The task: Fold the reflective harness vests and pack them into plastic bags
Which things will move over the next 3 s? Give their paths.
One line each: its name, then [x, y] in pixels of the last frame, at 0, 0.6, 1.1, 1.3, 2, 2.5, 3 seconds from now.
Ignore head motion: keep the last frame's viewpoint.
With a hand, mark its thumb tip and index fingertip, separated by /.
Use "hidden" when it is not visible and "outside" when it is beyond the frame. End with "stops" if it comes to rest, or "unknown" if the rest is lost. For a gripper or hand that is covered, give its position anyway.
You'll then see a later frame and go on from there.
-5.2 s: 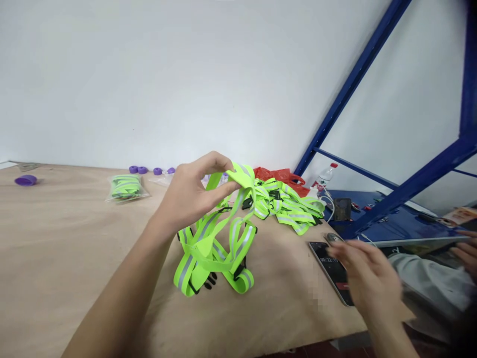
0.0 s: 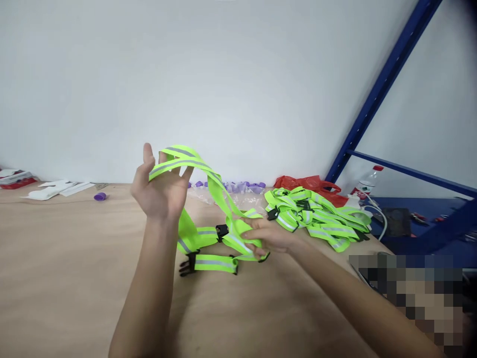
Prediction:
neon green reflective harness vest: [222, 204] [269, 167] [287, 211] [268, 225] [233, 191] [241, 228] [247, 227]
left hand: [162, 158]/[155, 156] [198, 167]/[212, 174] [255, 180]/[255, 183] [264, 188]/[250, 180] [204, 164]/[179, 129] [234, 205]/[241, 199] [218, 185]/[228, 189]
right hand: [240, 237]/[233, 231] [324, 124]/[319, 127] [262, 126]/[260, 130] [244, 150]/[253, 157] [280, 146]/[288, 161] [276, 152]/[276, 163] [296, 155]/[299, 166]

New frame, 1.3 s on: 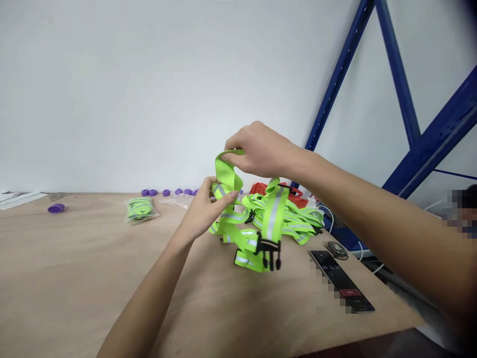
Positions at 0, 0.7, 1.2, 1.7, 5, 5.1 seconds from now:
neon green reflective harness vest: [242, 219] [214, 191] [220, 222] [228, 221] [210, 208] [210, 210]
left hand: [239, 189]/[228, 184] [190, 169]/[169, 140] [215, 203]/[220, 200] [202, 186]/[209, 191] [93, 134]/[100, 127] [87, 121]/[95, 122]
right hand: [223, 158]/[230, 164] [250, 157]/[256, 168] [247, 161]/[248, 169] [261, 164]/[264, 172] unknown

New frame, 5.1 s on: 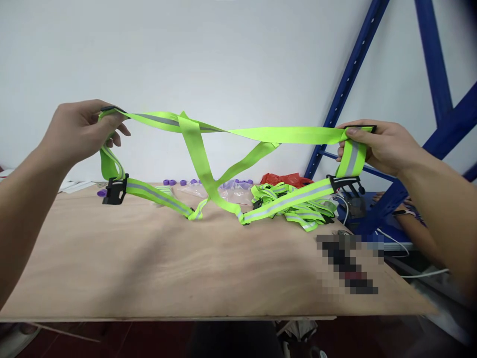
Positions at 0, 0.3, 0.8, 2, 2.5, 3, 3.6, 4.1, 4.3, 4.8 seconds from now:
neon green reflective harness vest: [212, 189] [222, 227] [230, 211] [227, 228] [219, 238] [219, 238] [212, 244] [229, 238] [228, 237] [225, 238]
left hand: [122, 121]/[127, 122] [135, 142]/[131, 146] [160, 180]/[148, 187] [293, 248]/[279, 240] outside [237, 291]/[247, 267] [237, 288]/[236, 274] [252, 296]/[259, 266] [252, 301]/[259, 274] [249, 302]/[254, 276]
right hand: [341, 134]/[335, 130] [336, 136]/[333, 129] [314, 132]/[315, 130] [131, 243]/[129, 239] [173, 282]/[167, 284] [317, 301]/[311, 285] [336, 274]/[329, 266] [311, 290]/[303, 273] [283, 290]/[274, 286] [287, 285]/[284, 268]

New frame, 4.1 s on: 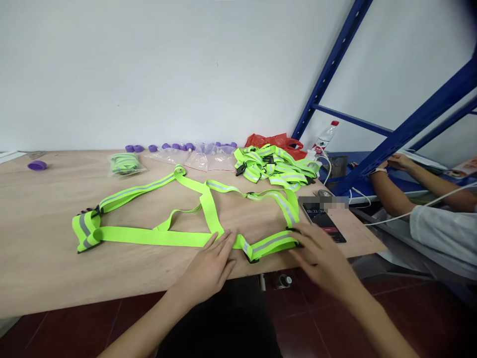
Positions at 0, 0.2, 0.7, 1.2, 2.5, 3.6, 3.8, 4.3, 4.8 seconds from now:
neon green reflective harness vest: [207, 209] [206, 208] [203, 209] [198, 209] [196, 211] [195, 211] [195, 210] [194, 209] [197, 211]
left hand: [233, 261]/[241, 233] [234, 265]/[241, 239] [230, 266]/[236, 242] [225, 265]/[230, 240] [243, 247]/[249, 227] [273, 223]/[274, 207] [272, 221]/[272, 204] [278, 237]/[280, 216] [264, 217]/[265, 210]
right hand: [291, 248]/[284, 234] [264, 252]/[255, 249] [268, 246]/[266, 231] [302, 231]/[299, 231] [314, 217]/[305, 215] [296, 222]/[296, 202] [279, 237]/[288, 207] [300, 220]/[288, 208] [277, 238]/[280, 223]

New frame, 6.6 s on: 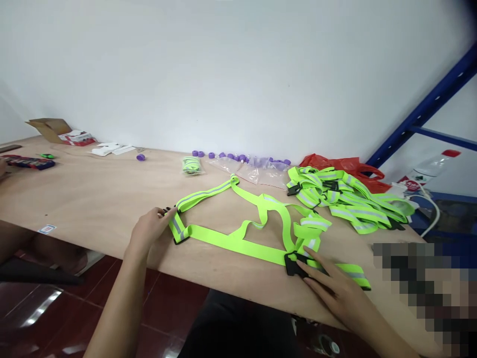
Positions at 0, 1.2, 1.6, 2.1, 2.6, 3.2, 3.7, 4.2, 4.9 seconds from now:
neon green reflective harness vest: [261, 214] [265, 218] [264, 220] [266, 220] [266, 218] [267, 220] stops
left hand: [174, 208]/[164, 215] [157, 203]/[148, 203] [174, 226]/[173, 214] [187, 230]/[191, 229] [189, 235]/[191, 222] [188, 241]/[199, 234] [182, 245]/[193, 239] [174, 229]/[180, 226] [167, 253]/[175, 240]
right hand: [309, 277]/[295, 262] [324, 279]/[310, 264] [323, 279]/[310, 264] [323, 278]/[310, 263] [324, 279]/[311, 263] [250, 276]/[242, 254] [220, 278]/[220, 247] [228, 272]/[225, 248] [238, 264]/[234, 249]

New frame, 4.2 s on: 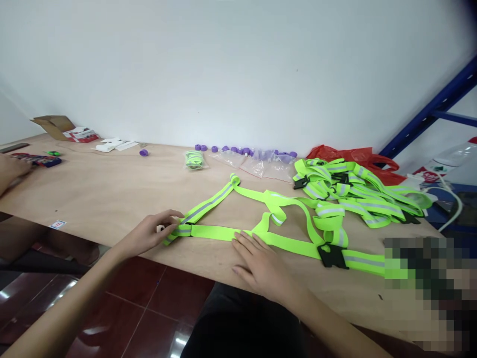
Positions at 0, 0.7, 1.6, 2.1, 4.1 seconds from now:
left hand: [178, 225]/[184, 221] [172, 247]/[180, 235] [162, 228]/[163, 234] [165, 222]/[167, 215] unknown
right hand: [233, 266]/[230, 242] [243, 259]/[239, 244] [245, 241]/[234, 233] [248, 240]/[237, 231] [239, 248]/[228, 240]

